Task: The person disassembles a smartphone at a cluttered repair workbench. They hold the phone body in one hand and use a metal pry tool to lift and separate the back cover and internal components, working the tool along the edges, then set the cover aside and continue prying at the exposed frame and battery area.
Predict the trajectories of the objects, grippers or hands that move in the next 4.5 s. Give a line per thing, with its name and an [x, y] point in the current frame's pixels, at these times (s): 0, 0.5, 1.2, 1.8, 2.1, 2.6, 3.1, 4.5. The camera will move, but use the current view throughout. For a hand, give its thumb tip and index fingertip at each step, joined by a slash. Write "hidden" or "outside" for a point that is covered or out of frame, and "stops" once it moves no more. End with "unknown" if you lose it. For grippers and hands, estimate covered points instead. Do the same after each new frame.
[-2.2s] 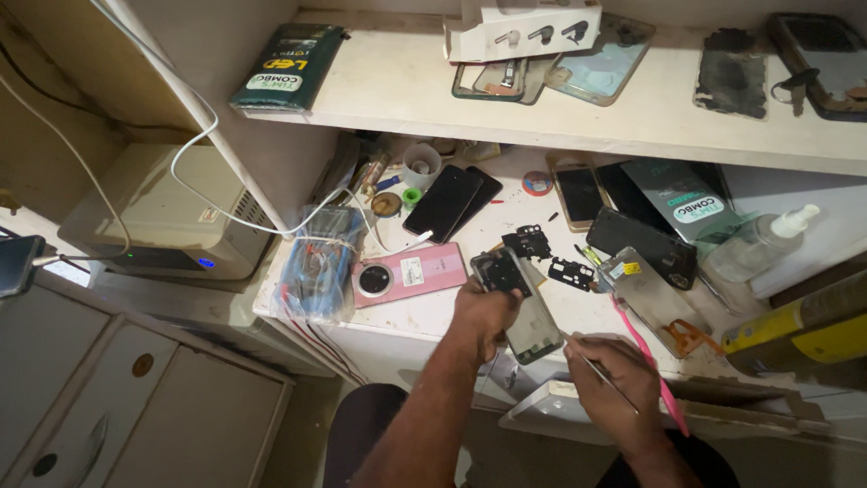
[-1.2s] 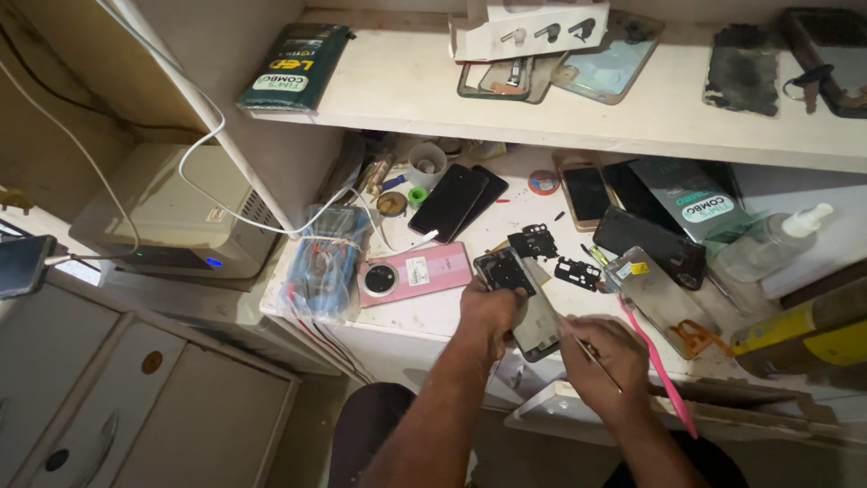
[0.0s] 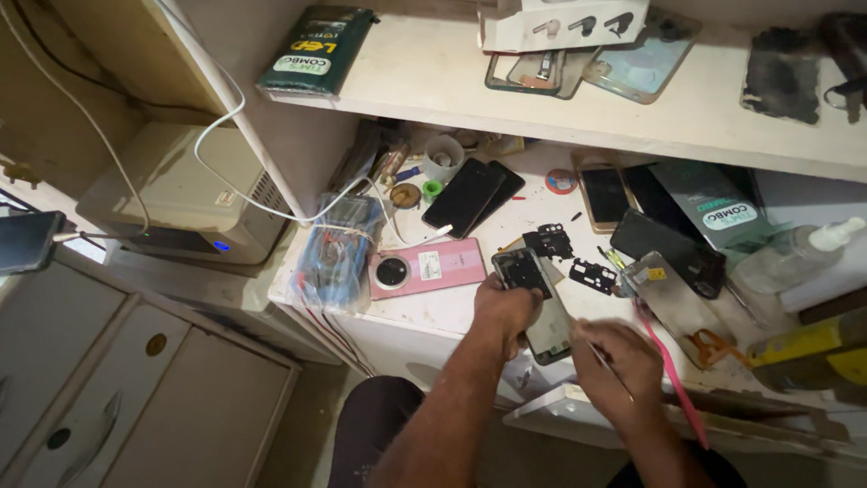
metal pry tool: [600, 358] [593, 344] [577, 282] [622, 378] [639, 374] [639, 379] [631, 353] [626, 346]
right hand: [576, 334]/[581, 326] [571, 322]/[571, 315] [553, 271]/[554, 262] [598, 370]/[597, 363] [599, 361]/[594, 356] [602, 367]/[602, 350] [592, 347]/[590, 341] [587, 341]/[587, 337]

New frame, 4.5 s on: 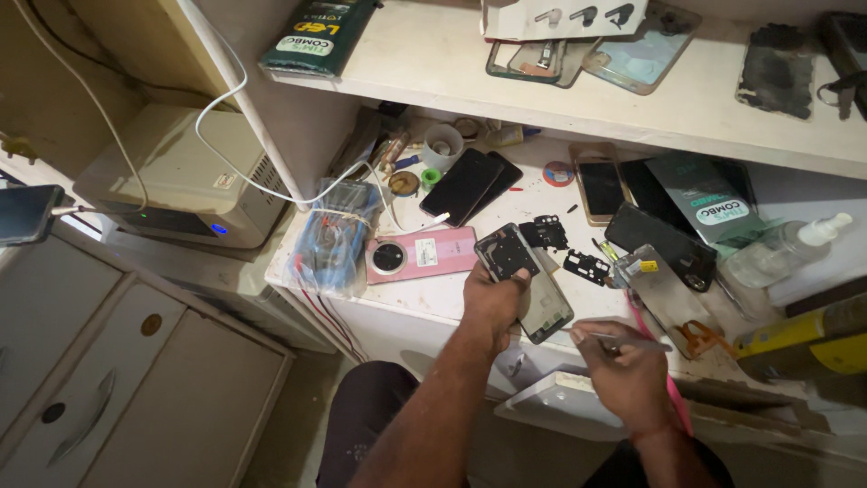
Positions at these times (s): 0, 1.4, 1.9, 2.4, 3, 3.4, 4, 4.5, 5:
metal pry tool: [618, 339] [600, 346] [601, 343] [619, 346] [608, 340] [611, 332] [642, 316] [629, 318] [623, 328]
right hand: [579, 333]/[580, 329] [560, 344]/[559, 339] [563, 343]/[563, 339] [583, 344]/[582, 336] [565, 342]/[566, 340] [569, 335]/[571, 330] [601, 313]/[603, 313] [590, 312]/[593, 308] [590, 313]/[594, 304]

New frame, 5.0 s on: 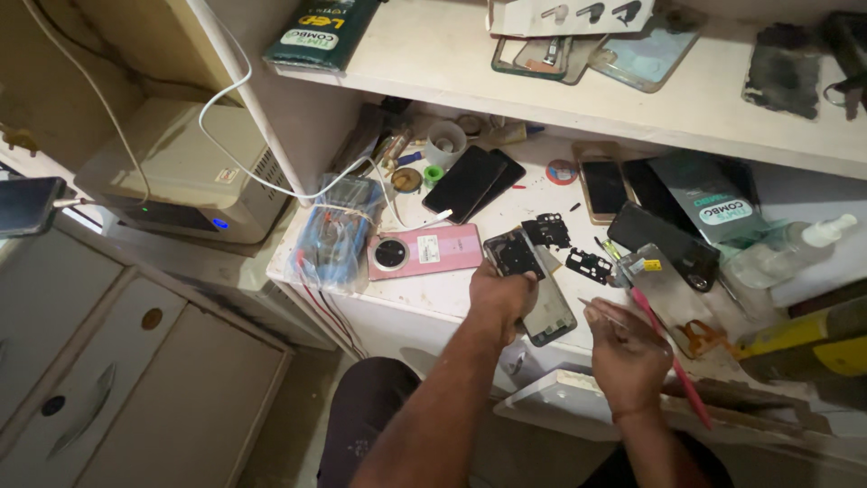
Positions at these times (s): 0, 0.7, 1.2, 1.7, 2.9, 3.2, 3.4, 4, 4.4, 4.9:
metal pry tool: [625, 327] [629, 336] [631, 342] [640, 347] [610, 314] [603, 306] [597, 311] [552, 262] [550, 265] [546, 267]
right hand: [592, 312]/[595, 302] [593, 326]/[597, 317] [596, 328]/[598, 321] [599, 324]/[602, 312] [600, 349]/[598, 346] [612, 303]/[597, 296] [575, 290]/[572, 277] [524, 257]/[522, 246] stops

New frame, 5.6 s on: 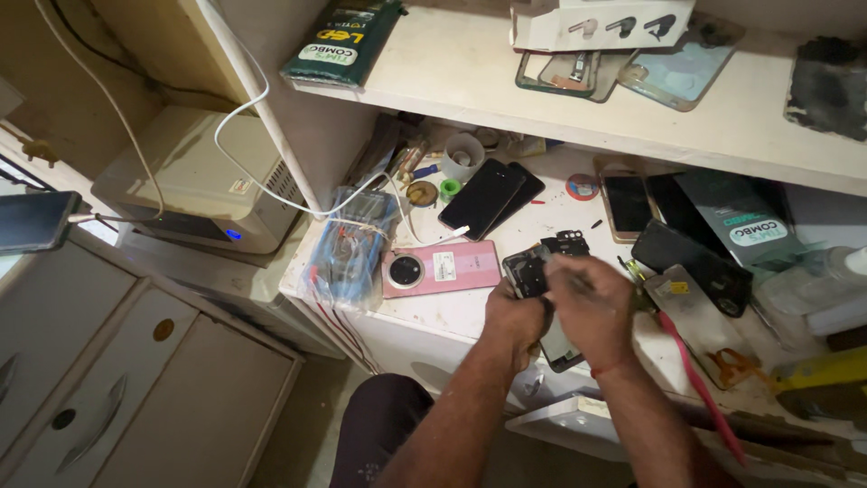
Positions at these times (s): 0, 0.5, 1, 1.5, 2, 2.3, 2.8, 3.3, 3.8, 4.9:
opened smartphone frame: [547, 308] [546, 308] [546, 308] [548, 307] [549, 307] [550, 304] [548, 307] [544, 300] [561, 281] [548, 305]
metal pry tool: [577, 279] [579, 281] [579, 280] [585, 275] [604, 318] [647, 388] [670, 364] [598, 284] hidden hidden
left hand: [555, 289]/[542, 284] [554, 292]/[541, 287] [554, 291]/[543, 286] [553, 295]/[541, 288] [554, 290]/[546, 280] [552, 291]/[539, 276] [551, 292]/[538, 280] [549, 288]/[543, 272] [563, 285]/[566, 257] [498, 271]/[505, 265]
right hand: [553, 270]/[552, 259] [552, 269]/[553, 259] [550, 269]/[550, 257] [559, 265]/[561, 254] [585, 297]/[587, 292] [618, 364]/[618, 356] [638, 348]/[632, 336] [604, 302]/[631, 295] [564, 269]/[559, 257] [576, 316]/[558, 306]

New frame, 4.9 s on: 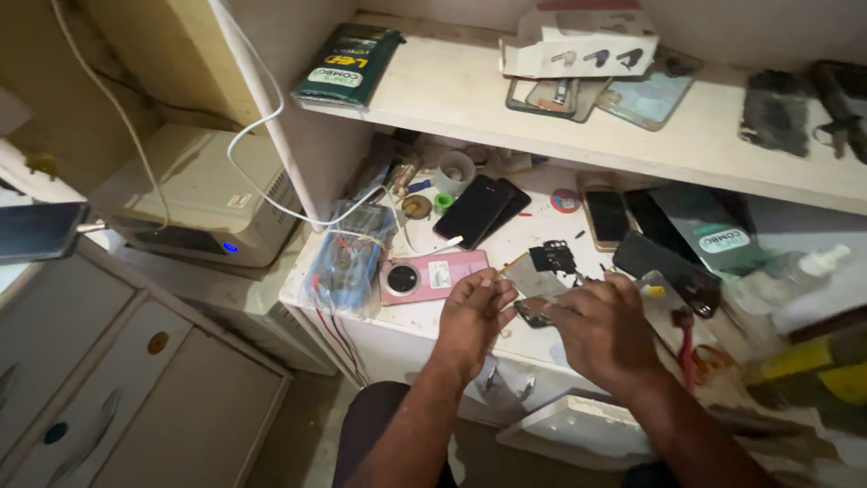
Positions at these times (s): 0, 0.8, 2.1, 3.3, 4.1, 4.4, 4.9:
opened smartphone frame: [536, 312] [508, 332] [531, 376] [522, 365] [507, 318] [519, 329] [526, 353]
pink toothbrush: [687, 352] [689, 361] [572, 356] [603, 406] [580, 432] [548, 451] [548, 442]
left hand: [488, 281]/[494, 275] [497, 278]/[514, 283] [490, 307]/[540, 312] [497, 283]/[552, 307] [457, 254]/[518, 257] [459, 267]/[525, 262] [478, 281]/[536, 284]
right hand: [563, 322]/[546, 312] [658, 362]/[675, 363] [586, 388]/[574, 347] [614, 428]/[610, 397] [608, 441]/[598, 417] [576, 460]/[564, 435] [590, 468]/[576, 442]

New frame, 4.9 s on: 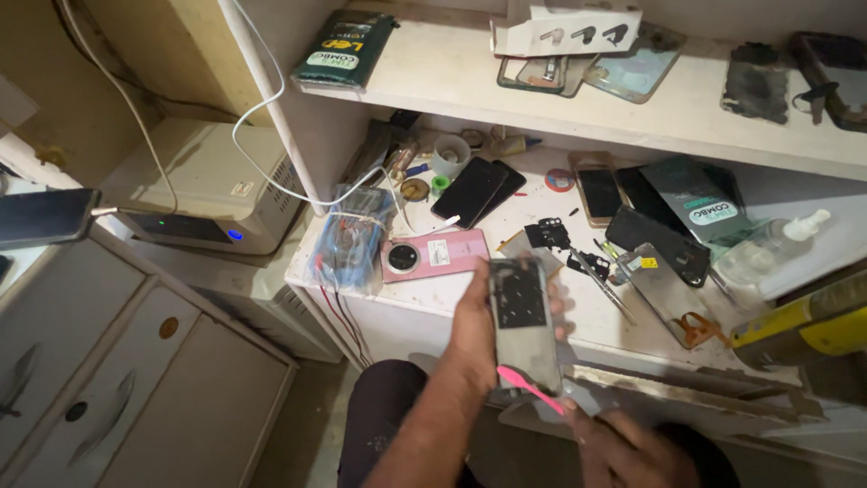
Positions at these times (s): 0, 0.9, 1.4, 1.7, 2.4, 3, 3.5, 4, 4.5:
opened smartphone frame: [524, 327] [530, 352] [537, 362] [538, 363] [541, 367] [523, 360] [519, 335] [521, 327] [565, 312]
pink toothbrush: [545, 399] [535, 328] [551, 320] [557, 321] [572, 323] [590, 355] [612, 267] [654, 247] [654, 247]
left hand: [476, 259]/[533, 260] [491, 288]/[542, 291] [493, 291]/[546, 297] [494, 292]/[552, 310] [496, 297]/[557, 321] [475, 294]/[537, 304] [468, 275]/[534, 287] [473, 271]/[524, 285] [523, 271]/[530, 281]
right hand: [588, 435]/[574, 410] [565, 361]/[554, 335] [573, 356]/[565, 329] [579, 360]/[571, 329] [598, 366]/[590, 334] [620, 395]/[614, 361] [629, 291]/[621, 268] [595, 302]/[593, 285] [583, 319]/[576, 320]

